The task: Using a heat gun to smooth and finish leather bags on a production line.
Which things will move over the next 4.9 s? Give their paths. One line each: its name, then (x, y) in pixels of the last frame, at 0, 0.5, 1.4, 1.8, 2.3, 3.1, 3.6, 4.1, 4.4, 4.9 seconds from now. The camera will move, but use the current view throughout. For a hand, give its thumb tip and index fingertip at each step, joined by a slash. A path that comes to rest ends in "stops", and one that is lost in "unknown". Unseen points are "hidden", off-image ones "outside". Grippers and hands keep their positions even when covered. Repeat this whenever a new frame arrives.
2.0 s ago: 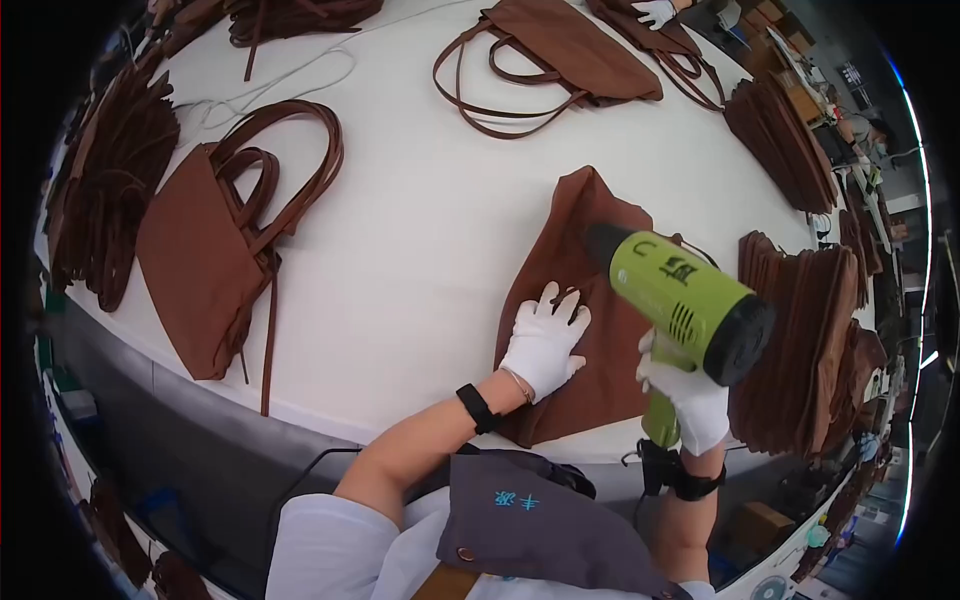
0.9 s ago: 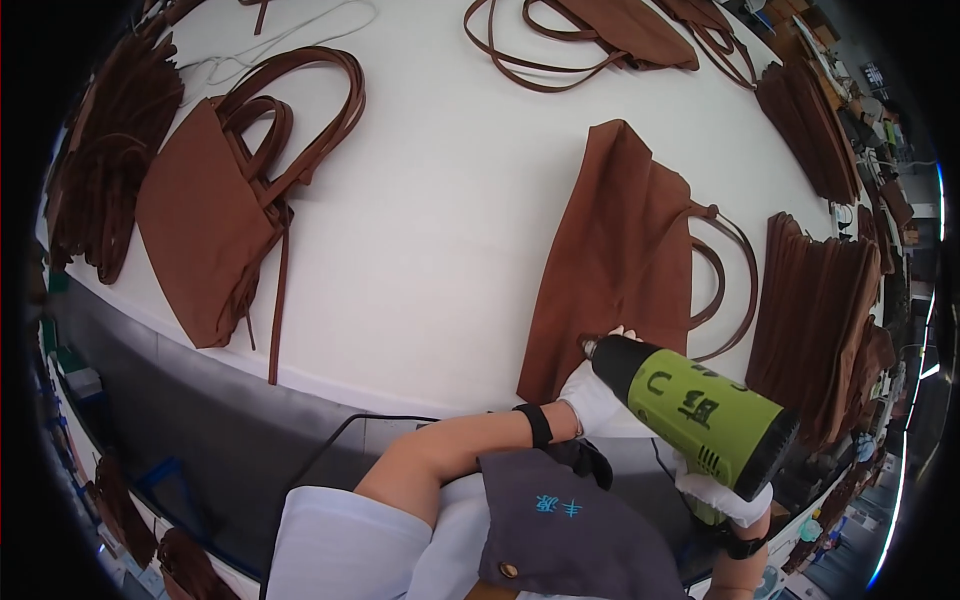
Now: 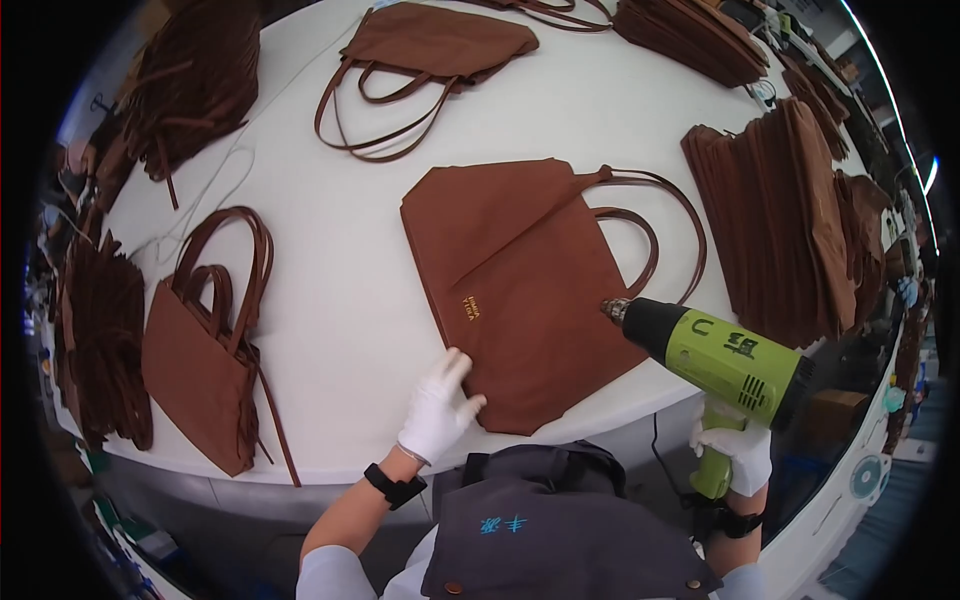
green heat gun: (720, 361) (682, 273) (644, 402) (659, 441) (643, 382) (790, 419) (781, 406) (727, 415) (713, 443) (660, 455)
brown tote bag: (518, 292) (507, 290) (510, 291) (515, 289) (517, 273) (572, 351) (528, 330) (503, 295) stops
left hand: (479, 399)/(465, 357) (433, 238)/(419, 249) (437, 229)/(436, 233) (446, 229)/(440, 232) (448, 238)/(453, 230) (462, 355)/(500, 341) (416, 355)/(419, 319) (575, 414)/(577, 388) (566, 353)/(551, 354) (554, 330)/(546, 332)
right hand: (696, 439)/(705, 404) (657, 332)/(658, 300) (662, 463)/(654, 422) (661, 499)/(659, 461) (630, 446)/(634, 418) (749, 500)/(772, 432) (743, 482)/(754, 430) (694, 473)/(705, 435) (682, 498)/(690, 466) (629, 512)/(638, 484)

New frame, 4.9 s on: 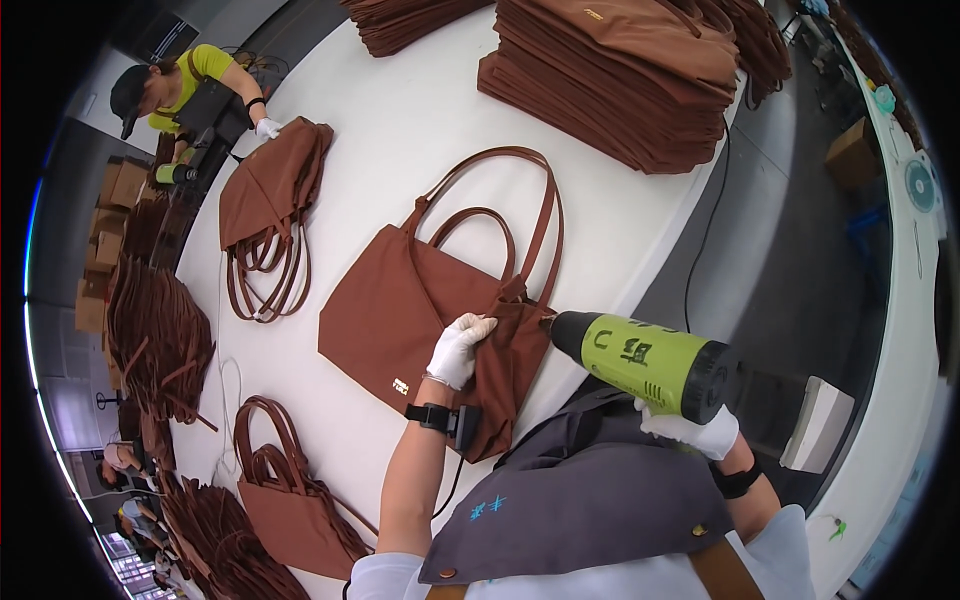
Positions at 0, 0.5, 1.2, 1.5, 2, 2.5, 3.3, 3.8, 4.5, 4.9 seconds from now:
green heat gun: (642, 360) (633, 366) (626, 374) (610, 395) (618, 402) (648, 331) (606, 361) (600, 372) (719, 311) (729, 276)
brown tote bag: (427, 330) (427, 330) (428, 329) (428, 327) (434, 328) (437, 322) (450, 321) (456, 302) (419, 265) hidden
left hand: (490, 321)/(482, 328) (491, 323)/(481, 328) (493, 323)/(482, 329) (495, 325)/(482, 329) (511, 329)/(517, 323) (483, 359)/(466, 338) (385, 368)/(383, 379) (399, 352)/(399, 349) (301, 158)/(311, 152) unknown
right hand: (647, 433)/(640, 401) (637, 435)/(637, 396) (636, 435)/(633, 403) (636, 450)/(626, 420) (657, 444)/(641, 416) (662, 401)/(650, 368) (621, 423)/(605, 385) (614, 436)/(600, 396) (723, 375)/(704, 336) (737, 330)/(722, 295)

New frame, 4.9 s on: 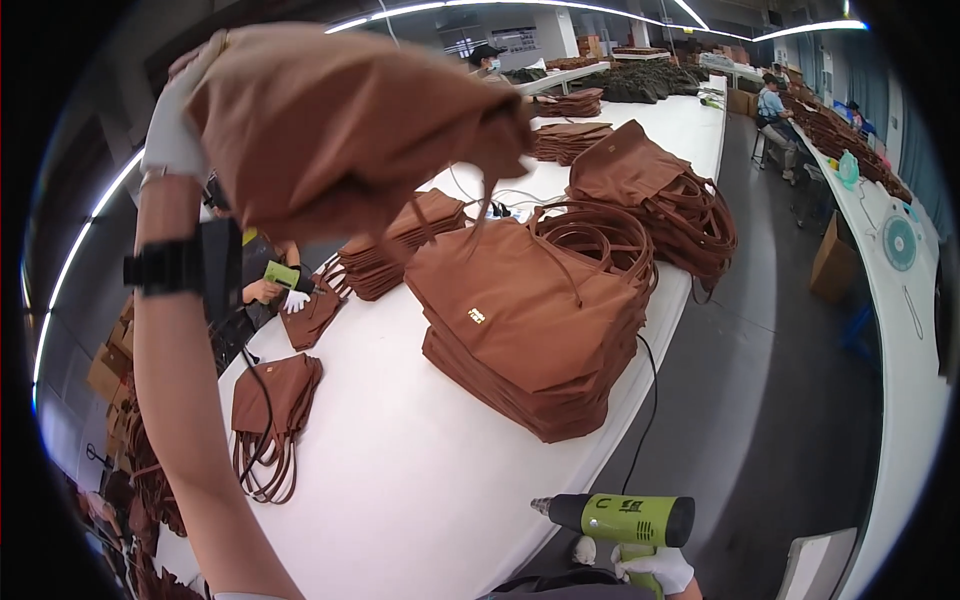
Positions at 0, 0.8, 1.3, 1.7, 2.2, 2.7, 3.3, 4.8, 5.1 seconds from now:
green heat gun: (622, 520) (639, 495) (532, 496) (429, 537) (367, 583) (399, 521) (446, 597) (490, 588) (484, 593)
brown tote bag: (345, 127) (536, 289) (430, 343) stops
brown tote bag: outside outside outside outside outside outside (326, 568) (332, 569) (334, 568)
left hand: (216, 62)/(233, 54) (481, 304)/(481, 316) (461, 457)/(448, 439) outside outside (322, 590)/(305, 573) (350, 599)/(357, 595) outside outside
right hand: (623, 566)/(618, 535) (645, 540)/(639, 527) (524, 523)/(507, 513) (422, 561)/(407, 548) (344, 577)/(330, 558) (402, 574)/(392, 541) outside outside outside

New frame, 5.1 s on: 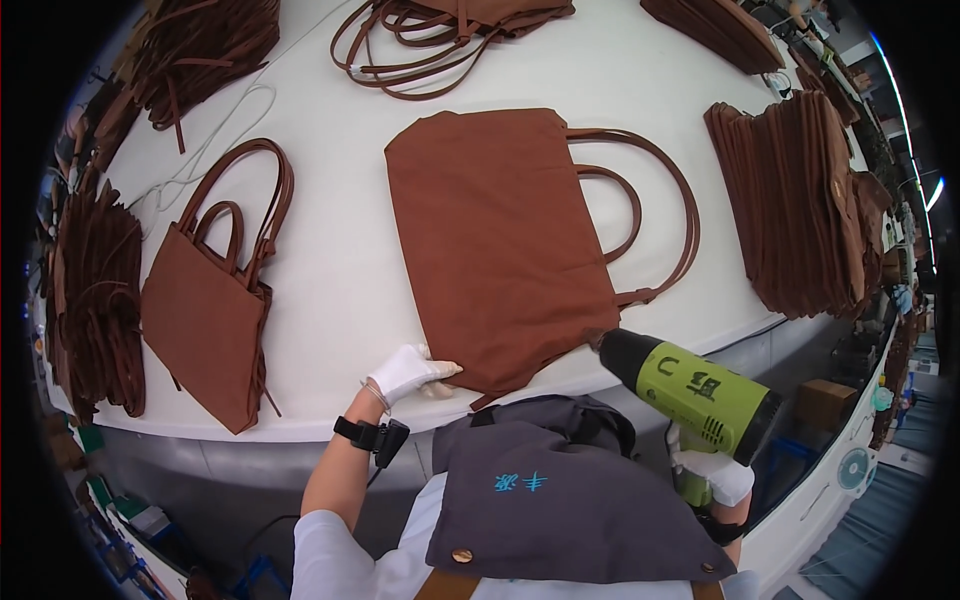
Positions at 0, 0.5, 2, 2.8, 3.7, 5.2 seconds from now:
green heat gun: (693, 394) (709, 376) (692, 285) (676, 189) (653, 137) (615, 295)
brown tote bag: (502, 247) (496, 245) (491, 237) (487, 229) (485, 221) (503, 198)
left hand: (457, 368)/(453, 370) (457, 367)/(450, 372) (457, 367)/(452, 375) (462, 366)/(452, 383) (462, 367)/(456, 384) (427, 156)/(432, 161)
right hand: (676, 460)/(680, 421) (681, 437)/(688, 401) (679, 355)/(682, 317) (670, 253)/(672, 222) (648, 193)/(649, 168) (626, 358)/(619, 327)

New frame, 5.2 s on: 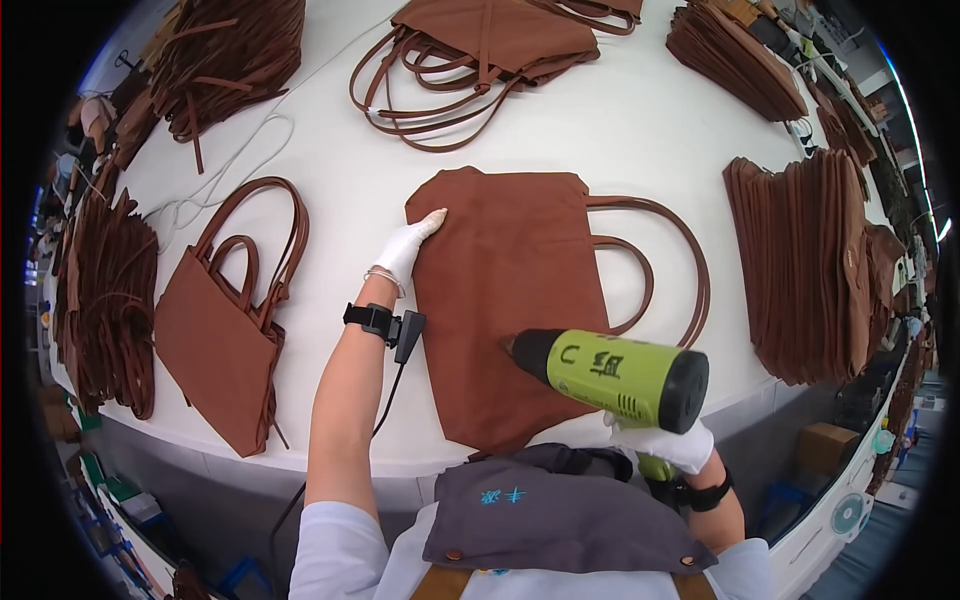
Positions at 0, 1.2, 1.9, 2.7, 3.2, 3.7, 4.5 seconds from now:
green heat gun: (612, 375) (651, 443) (797, 438) (652, 232) (621, 220) (679, 264) (702, 414)
brown tote bag: (507, 300) (507, 294) (535, 305) stops
left hand: (442, 213)/(447, 215) (451, 189)/(454, 190) (492, 423)/(498, 411) (419, 265)/(412, 257) (415, 265)/(410, 258) (415, 266)/(410, 258) (408, 260)/(401, 252)
right hand: (615, 435)/(613, 405) (638, 500)/(647, 461) (756, 472)/(774, 446) (624, 293)/(629, 268) (606, 286)/(607, 261) (659, 329)/(663, 298) (665, 472)/(677, 445)

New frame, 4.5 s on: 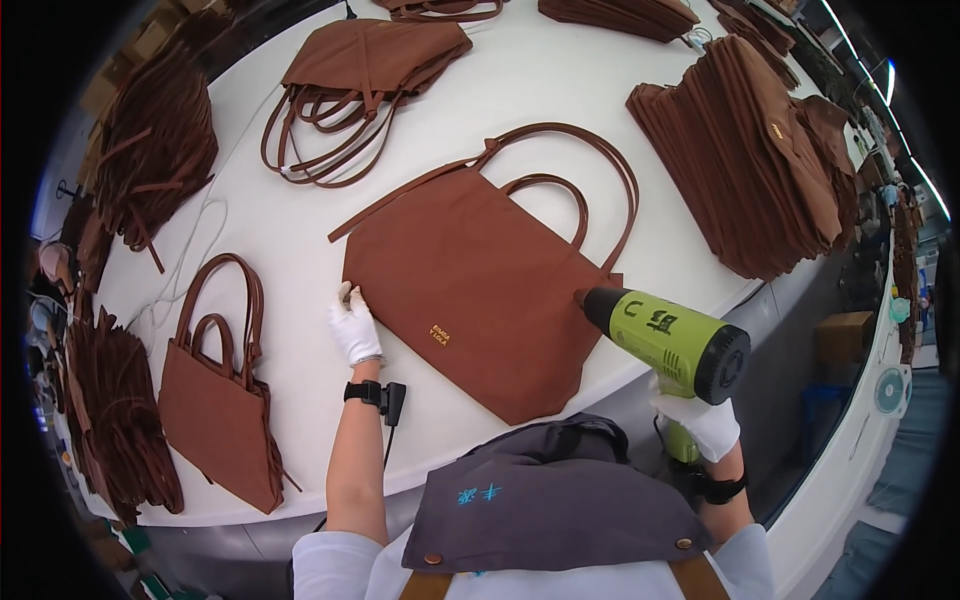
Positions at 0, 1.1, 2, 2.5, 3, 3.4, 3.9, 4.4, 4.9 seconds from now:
green heat gun: (667, 337) (695, 369) (710, 367) (733, 331) (760, 265) (750, 284) (705, 402) (677, 466) (663, 423)
left hand: (354, 290)/(347, 285) (347, 286)/(340, 280) (608, 277)/(587, 257) (461, 311)/(485, 334) (460, 312)/(433, 304) (512, 427)/(512, 389) (503, 376)/(505, 366) (581, 351)/(566, 321) (537, 294)/(531, 296)
right hand: (650, 408)/(654, 377) (672, 426)/(679, 399) (696, 419)/(699, 388) (730, 390)/(715, 364) (749, 313)/(745, 286) (742, 333)/(735, 301) (676, 456)/(683, 427) (636, 510)/(646, 488) (641, 470)/(647, 441)

